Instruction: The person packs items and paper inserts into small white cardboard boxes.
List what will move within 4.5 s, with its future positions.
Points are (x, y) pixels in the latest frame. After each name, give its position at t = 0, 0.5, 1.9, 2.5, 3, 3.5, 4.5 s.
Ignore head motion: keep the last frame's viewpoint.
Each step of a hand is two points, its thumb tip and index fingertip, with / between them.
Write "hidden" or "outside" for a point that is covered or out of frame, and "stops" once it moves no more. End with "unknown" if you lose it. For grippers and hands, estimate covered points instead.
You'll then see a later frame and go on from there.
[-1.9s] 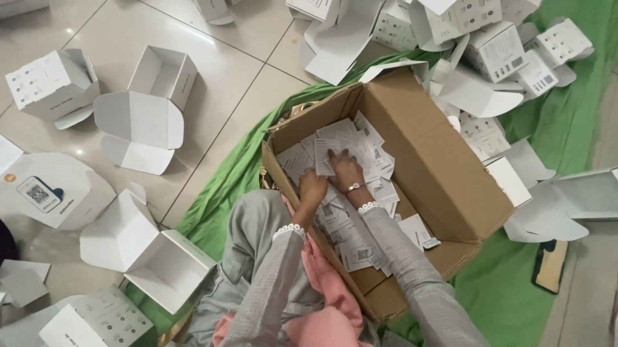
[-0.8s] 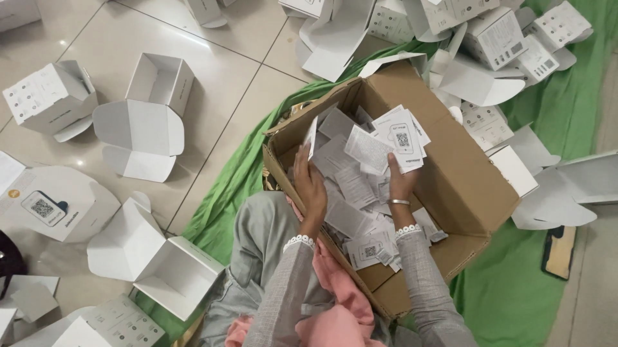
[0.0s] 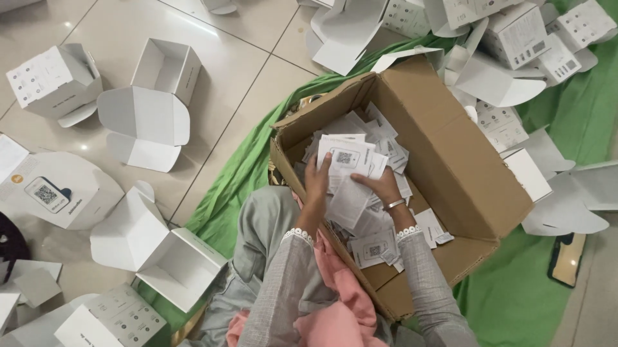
bunch of printed paper leaflets: (348, 166) (351, 157) (350, 177) (322, 149) (327, 153) (333, 163) (253, 205)
small clear plastic packet: hidden hidden hidden hidden hidden (341, 178) (241, 200)
left hand: (328, 155)/(321, 152) (326, 158)/(322, 156) (313, 156)/(322, 154) (304, 157)/(307, 151) (306, 159)/(310, 150) (313, 162)/(317, 160) (240, 202)/(235, 185)
right hand: (355, 174)/(359, 164) (364, 165)/(368, 156) (361, 173)/(364, 165) (353, 164)/(370, 148) (320, 217)/(321, 217) (338, 185)/(341, 176) (283, 205)/(289, 175)

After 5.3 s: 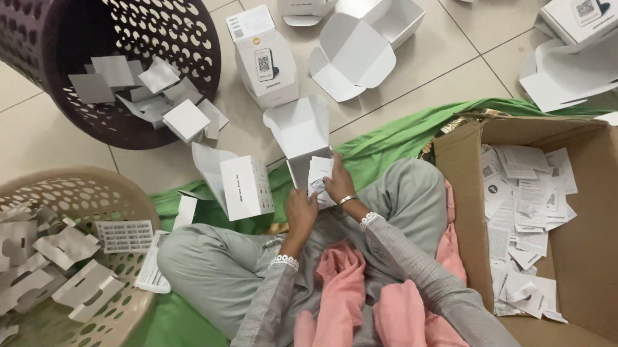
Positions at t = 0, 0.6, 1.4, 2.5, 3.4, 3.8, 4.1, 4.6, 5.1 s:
bunch of printed paper leaflets: (322, 179) (313, 188) (316, 196) stops
folded white cardboard insert with slot: hidden hidden hidden (260, 158) (311, 175) (310, 169) (309, 170) (311, 169) (305, 173)
left hand: (317, 194)/(308, 192) (261, 177)/(245, 162) (117, 250)/(95, 252) (251, 195)/(251, 174) (317, 196)/(321, 190) (312, 190)/(313, 190) (306, 184)/(308, 178) (305, 182)/(305, 176) (266, 162)/(273, 151)
right hand: (324, 178)/(335, 149) (304, 184)/(305, 158) (131, 270)/(117, 258) (264, 184)/(263, 150) (328, 192)/(320, 179) (325, 191)/(323, 188) (323, 193)/(320, 190) (327, 191)/(323, 195) (307, 175)/(303, 175)

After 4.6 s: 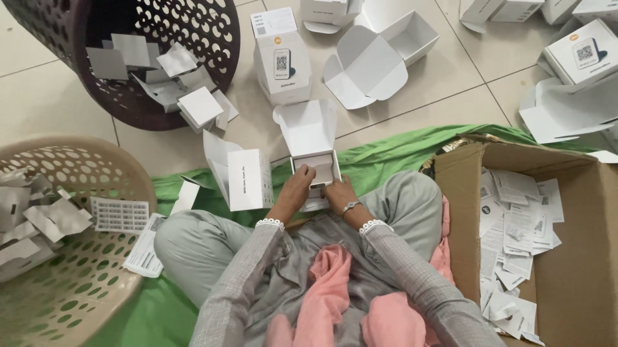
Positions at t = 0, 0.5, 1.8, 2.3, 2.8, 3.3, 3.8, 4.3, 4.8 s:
square white cardboard insert: (200, 107) (200, 107) (231, 67) (341, 123) (335, 162) (333, 170) (332, 171) stops
left hand: (309, 183)/(310, 176) (275, 157)/(283, 147) (216, 76)/(211, 69) (305, 127)/(309, 115) (309, 160)/(312, 155) (317, 147)/(318, 146) (315, 150)/(317, 151) (314, 155)/(316, 154) (312, 164)/(296, 152)
right hand: (329, 194)/(324, 198) (314, 175)/(310, 174) (306, 153)/(304, 144) (382, 127)/(375, 115) (361, 142)/(355, 143) (350, 147)/(343, 153) (345, 151)/(338, 148) (341, 158)/(334, 152) (339, 174)/(356, 148)

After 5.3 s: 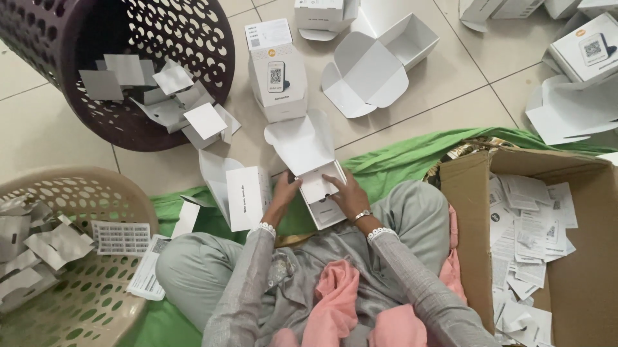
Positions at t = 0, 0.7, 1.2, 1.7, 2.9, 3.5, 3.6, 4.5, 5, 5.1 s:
white cardboard box with flap lid: (323, 195) (319, 188) (318, 200) (322, 202) (319, 198) (364, 176) outside hidden hidden hidden
white cardboard box with flap lid: (248, 198) (248, 198) (248, 198) (248, 198) (248, 198) (248, 198) (248, 198) (257, 201) (325, 165) (340, 161)
square white cardboard insert: (319, 185) hidden hidden (319, 210) hidden hidden hidden hidden hidden hidden
left hand: (301, 179)/(295, 169) (298, 175)/(298, 160) (279, 175)/(286, 165) (290, 169)/(300, 168) (298, 193)/(297, 188) (295, 186)/(279, 163) (292, 188)/(278, 166) (274, 203)/(231, 179) (312, 191)/(330, 164) (328, 193)/(343, 181)
right hand: (330, 199)/(325, 175) (340, 208)/(335, 204) (358, 215)/(364, 206) (351, 203)/(348, 189) (325, 199)/(331, 181) (368, 146)/(366, 149) outside/(400, 4) (294, 186)/(292, 183) (371, 144)/(358, 145) (384, 146)/(369, 147)

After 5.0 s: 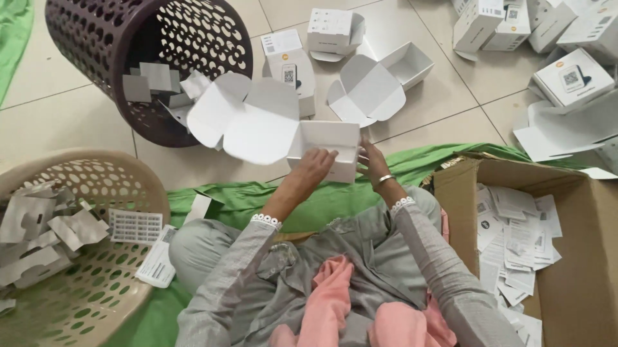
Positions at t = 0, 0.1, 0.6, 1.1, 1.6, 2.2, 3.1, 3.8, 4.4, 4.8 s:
white cardboard box with flap lid: (324, 150) (338, 148) (321, 186) (310, 191) stops
white leaflet with round logo: hidden hidden hidden hidden (469, 231) (464, 212) (482, 226) (495, 198) (400, 180) (325, 199)
small clear plastic packet: hidden hidden hidden hidden hidden hidden (487, 229) (483, 204) (394, 188) (320, 204)
folded white paper leaflet: hidden hidden hidden hidden hidden hidden hidden hidden (472, 179) (339, 186)
left hand: (312, 175)/(329, 149) (326, 177)/(339, 166) (307, 196)/(312, 198) (446, 199)/(466, 193) (461, 218)/(451, 208) (456, 211)/(455, 209) (484, 226)/(472, 220) (488, 201)/(480, 197) (393, 183)/(388, 186) (315, 198)/(312, 198)
right hand: (366, 138)/(355, 142) (377, 141)/(365, 145) (348, 176)/(346, 172) (486, 192)/(489, 186) (465, 238)/(495, 247) (474, 233)/(474, 232) (495, 232)/(498, 227) (476, 204)/(486, 203) (477, 184)/(480, 182) (347, 184)/(344, 179)

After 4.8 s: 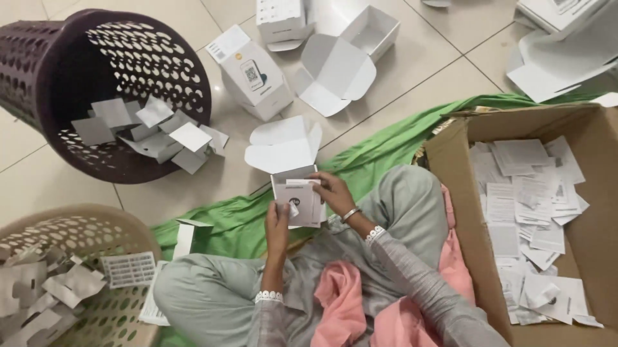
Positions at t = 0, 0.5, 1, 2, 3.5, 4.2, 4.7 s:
white leaflet with round logo: (295, 203) (289, 191) (288, 195) (294, 188) stops
small clear plastic packet: (294, 208) (285, 195) (289, 201) (289, 201) hidden hidden hidden
left hand: (286, 204)/(284, 204) (279, 192)/(270, 187) (278, 199)/(265, 185) (100, 282)/(89, 284) (275, 205)/(269, 184) (281, 206)/(276, 198) (273, 209)/(272, 199)
right hand: (312, 184)/(309, 178) (298, 202)/(303, 184) (301, 208)/(291, 187) (118, 305)/(116, 288) (300, 203)/(299, 185) (300, 204)/(299, 193) (300, 202)/(293, 196)

